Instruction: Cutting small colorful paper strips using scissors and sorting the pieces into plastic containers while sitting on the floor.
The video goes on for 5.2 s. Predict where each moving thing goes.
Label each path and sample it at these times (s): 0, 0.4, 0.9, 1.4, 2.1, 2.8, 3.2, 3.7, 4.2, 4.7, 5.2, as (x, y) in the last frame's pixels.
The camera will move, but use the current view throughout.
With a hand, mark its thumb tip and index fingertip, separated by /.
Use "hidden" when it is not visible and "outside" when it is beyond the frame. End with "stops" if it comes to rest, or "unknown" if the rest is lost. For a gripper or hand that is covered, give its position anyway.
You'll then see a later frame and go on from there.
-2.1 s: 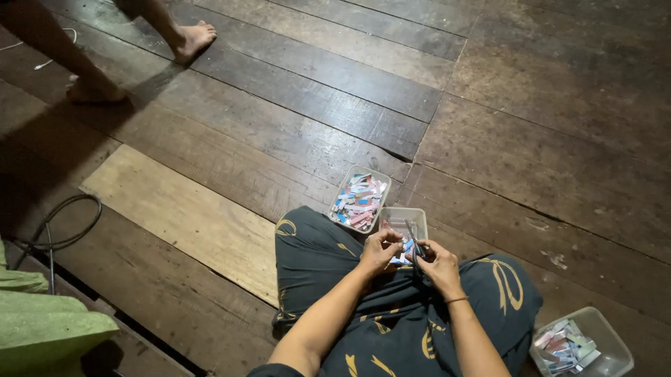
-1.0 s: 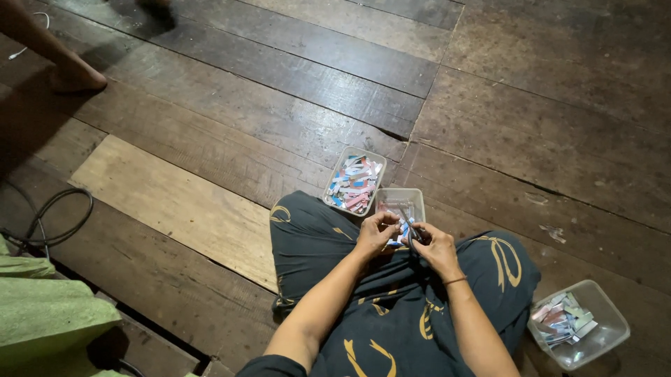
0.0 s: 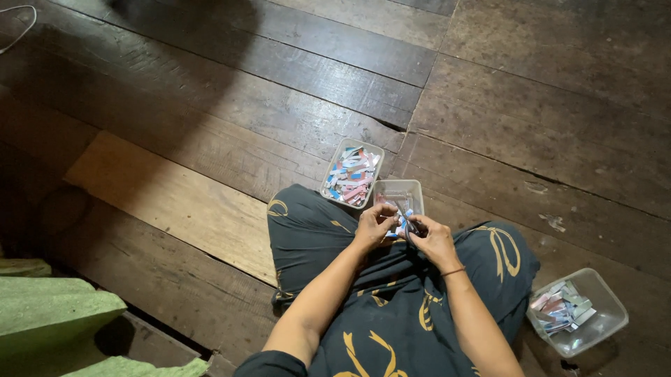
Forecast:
left hand: (399, 218)/(397, 209) (399, 218)/(396, 209) (398, 219)/(395, 208) (396, 218)/(392, 204) (398, 219)/(394, 206) (395, 218)/(393, 206) (394, 217)/(389, 203) (389, 212)/(382, 199) (394, 216)/(388, 203) stops

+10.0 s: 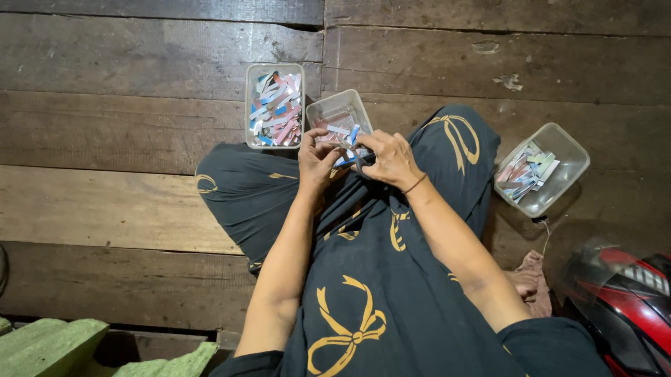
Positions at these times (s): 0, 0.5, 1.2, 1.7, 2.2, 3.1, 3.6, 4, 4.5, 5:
right hand: (362, 165)/(355, 144) (365, 166)/(355, 145) (352, 172)/(353, 149) (349, 165)/(352, 145) (346, 163)/(352, 143) (350, 165)/(352, 145) (360, 168)/(359, 143) (355, 172)/(359, 149) (357, 170)/(358, 150) (363, 169)/(357, 150)

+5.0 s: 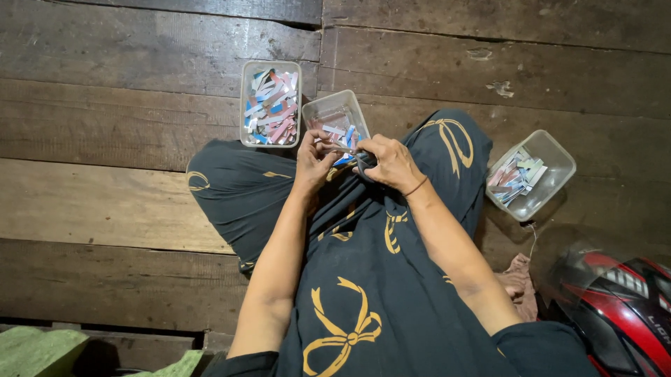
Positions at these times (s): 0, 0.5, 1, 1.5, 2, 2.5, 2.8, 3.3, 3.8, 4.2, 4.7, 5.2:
black-handled scissors: (358, 156) (364, 145) (371, 134) (370, 135) (366, 139) (362, 140) (360, 142) (357, 146) (352, 150) (352, 151) (351, 151) (361, 143)
left hand: (340, 153)/(328, 136) (331, 140)/(320, 130) (339, 145)/(334, 133) (338, 145)/(339, 131) (335, 142)/(335, 135) (339, 139)/(339, 136) (339, 138)/(338, 133) (333, 136)/(335, 136) (337, 140)/(339, 139) (339, 140)/(342, 141) (339, 139)/(341, 143) (340, 140)/(335, 126)
right hand: (360, 168)/(356, 149) (357, 155)/(357, 138) (362, 144)/(369, 126) (372, 146)/(367, 124) (368, 148)/(363, 129) (364, 155)/(361, 133) (365, 157)/(359, 136) (353, 162)/(356, 141) (359, 166)/(353, 144) (358, 165)/(351, 143) (358, 164)/(351, 144) (363, 156)/(359, 137)

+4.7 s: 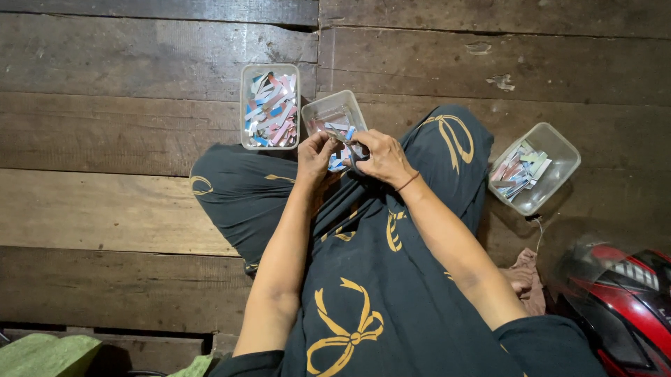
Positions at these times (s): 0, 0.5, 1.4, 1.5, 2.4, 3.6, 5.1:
black-handled scissors: (350, 149) (360, 140) (358, 148) (359, 149) (357, 147) (354, 148) (368, 139)
left hand: (338, 137)/(340, 141) (339, 138)/(334, 124) (340, 142)/(328, 130) (339, 143)/(327, 130) (328, 133)/(321, 127) (338, 144)/(324, 129) (336, 142)/(333, 134)
right hand: (358, 161)/(350, 141) (362, 153)/(357, 134) (358, 163)/(357, 143) (359, 161)/(357, 143) (349, 159)/(353, 144) (354, 160)/(352, 141) (369, 151)/(365, 132)

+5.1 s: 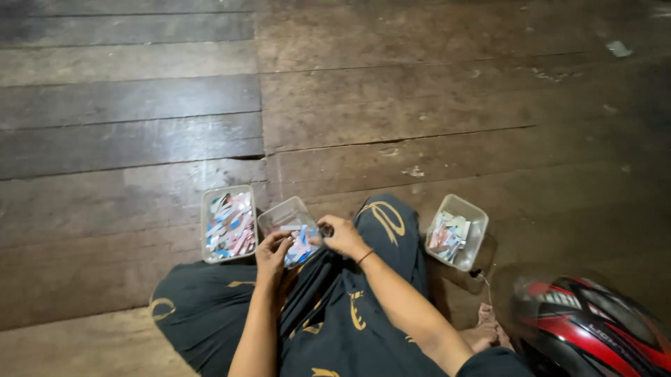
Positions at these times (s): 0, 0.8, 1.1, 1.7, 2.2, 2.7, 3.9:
black-handled scissors: (319, 229) (315, 237) (310, 240) (306, 239) (306, 239) (307, 240) (311, 232)
right hand: (321, 239)/(315, 224) (316, 247)/(310, 234) (314, 252)/(305, 235) (310, 254)/(305, 235) (306, 254)/(306, 236) (308, 254)/(306, 237) (316, 242)/(306, 226)

